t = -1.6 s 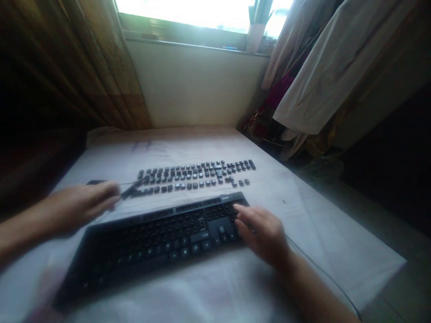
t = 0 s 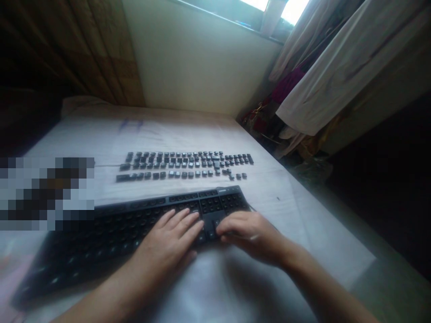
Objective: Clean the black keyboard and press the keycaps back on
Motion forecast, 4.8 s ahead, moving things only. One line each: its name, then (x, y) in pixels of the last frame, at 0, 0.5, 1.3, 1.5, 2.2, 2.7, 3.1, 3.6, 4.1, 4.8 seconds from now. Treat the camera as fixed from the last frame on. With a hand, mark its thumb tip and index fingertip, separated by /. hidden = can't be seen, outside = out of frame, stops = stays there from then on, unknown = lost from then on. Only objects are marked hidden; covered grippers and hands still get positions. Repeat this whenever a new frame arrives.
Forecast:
wire keycap puller: (237, 236) (232, 230) (258, 217) (254, 225) (252, 199) (269, 213) (273, 212) stops
black keycap: (221, 234) (221, 234) (221, 234) (208, 234) (204, 240) (200, 241) (211, 252) (212, 250) (228, 237) (213, 248)
left hand: (195, 247)/(204, 225) (192, 242)/(213, 230) (201, 246)/(210, 228) (207, 247)/(209, 230) (204, 248)/(202, 241) (203, 249)/(205, 238) (214, 260)/(217, 250) (216, 256)/(216, 246) (207, 258)/(214, 251) (213, 252)/(212, 249)
right hand: (221, 235)/(218, 238) (219, 231)/(217, 234) (235, 220)/(229, 221) (226, 229)/(218, 230) (247, 206)/(245, 194) (268, 216)/(270, 212) (231, 243)/(220, 237) (220, 249)/(212, 248) (232, 236)/(227, 241) (216, 252)/(213, 246)

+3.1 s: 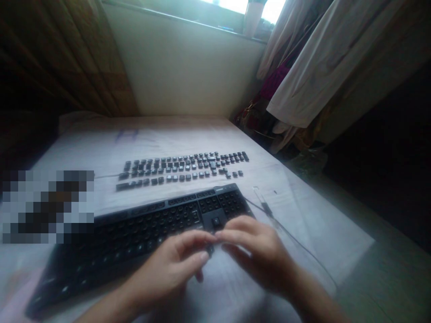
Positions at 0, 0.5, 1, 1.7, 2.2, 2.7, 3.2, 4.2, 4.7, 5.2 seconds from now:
black keycap: (211, 249) (211, 247) (226, 233) (213, 244) (219, 233) hidden hidden hidden hidden hidden
left hand: (213, 256)/(217, 246) (215, 251)/(217, 243) (208, 255)/(214, 248) (213, 249)/(213, 247) (207, 249)/(214, 244) (216, 252)/(219, 234) (214, 250)/(220, 234) stops
right hand: (228, 238)/(218, 233) (219, 245)/(211, 244) (231, 232)/(226, 237) (216, 248)/(212, 243) (224, 229)/(219, 226) (226, 228)/(217, 225) (225, 228)/(218, 227) (224, 230)/(217, 228) (230, 234)/(220, 229) (230, 235)/(221, 232)

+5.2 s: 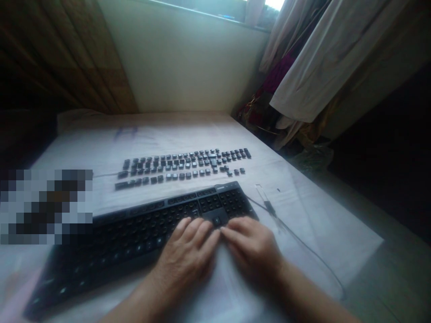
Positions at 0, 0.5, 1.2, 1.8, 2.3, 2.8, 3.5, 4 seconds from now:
black keycap: (230, 174) (230, 174) (230, 174) (230, 174) (230, 174) (228, 171) (231, 175) (228, 196)
left hand: (214, 248)/(220, 232) (197, 238)/(206, 225) (205, 251)/(210, 229) (192, 241)/(200, 225) (190, 241)/(197, 225) (191, 241)/(196, 226) (188, 244)/(198, 225) (192, 242)/(199, 226)
right hand: (231, 235)/(221, 232) (249, 207)/(242, 196) (248, 212)/(237, 204) (264, 201)/(254, 195) (254, 181)/(245, 179) (231, 171)/(227, 171) (231, 175)/(229, 175) (231, 197)/(228, 195)

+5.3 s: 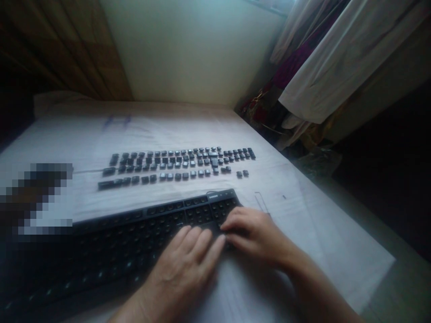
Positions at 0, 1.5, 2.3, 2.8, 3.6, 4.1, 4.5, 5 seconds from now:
black keycap: (224, 232) (230, 243) stops
black keycap: (239, 174) (239, 174) (239, 174) (238, 174) (236, 205) (229, 228) stops
left hand: (216, 261)/(223, 240) (211, 256)/(220, 239) (211, 252)/(215, 239) (211, 253)/(215, 240) (210, 256)/(219, 239) (211, 256)/(223, 240) (227, 262)/(231, 235) (229, 262)/(232, 236)
right hand: (227, 234)/(222, 234) (240, 208)/(235, 209) (248, 172)/(243, 171) (241, 177)/(236, 171) (240, 207)/(234, 202) (236, 232)/(227, 227) (234, 232)/(226, 228) (233, 228)/(226, 229)

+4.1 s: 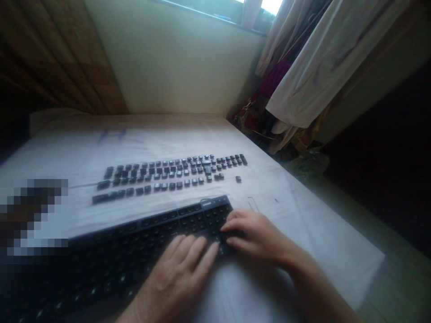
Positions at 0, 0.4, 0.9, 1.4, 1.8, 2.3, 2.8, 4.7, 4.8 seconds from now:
left hand: (205, 265)/(217, 248) (222, 270)/(224, 242) (224, 269)/(225, 243) (222, 263)/(224, 243) (216, 258)/(224, 242) (214, 257)/(224, 243) (209, 263)/(222, 249) (195, 260)/(205, 241) (195, 261)/(206, 242)
right hand: (230, 239)/(221, 234) (228, 239)/(220, 235) (227, 235)/(220, 237) (224, 234)/(220, 239) (227, 231)/(223, 234) (229, 226)/(226, 229) (229, 227)/(226, 230) unknown

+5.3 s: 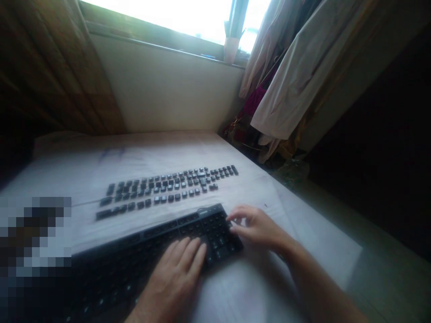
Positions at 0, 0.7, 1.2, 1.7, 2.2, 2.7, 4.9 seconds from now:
black keyboard: (127, 271) (127, 271) (127, 271) (127, 271) (127, 271) (127, 271) (193, 250)
black keycap: (229, 224) (229, 237) (229, 237) (229, 237) (228, 238) (228, 238) hidden
left hand: (195, 269)/(206, 248) (212, 269)/(218, 249) (226, 271)/(228, 243) (226, 267)/(228, 245) (224, 262)/(228, 245) (225, 263)/(227, 245) (104, 288)/(117, 259)
right hand: (232, 227)/(226, 222) (235, 241)/(226, 237) (233, 241)/(225, 238) (231, 242)/(223, 238) (231, 241)/(224, 238) (230, 240)/(225, 240) (250, 197)/(247, 197)

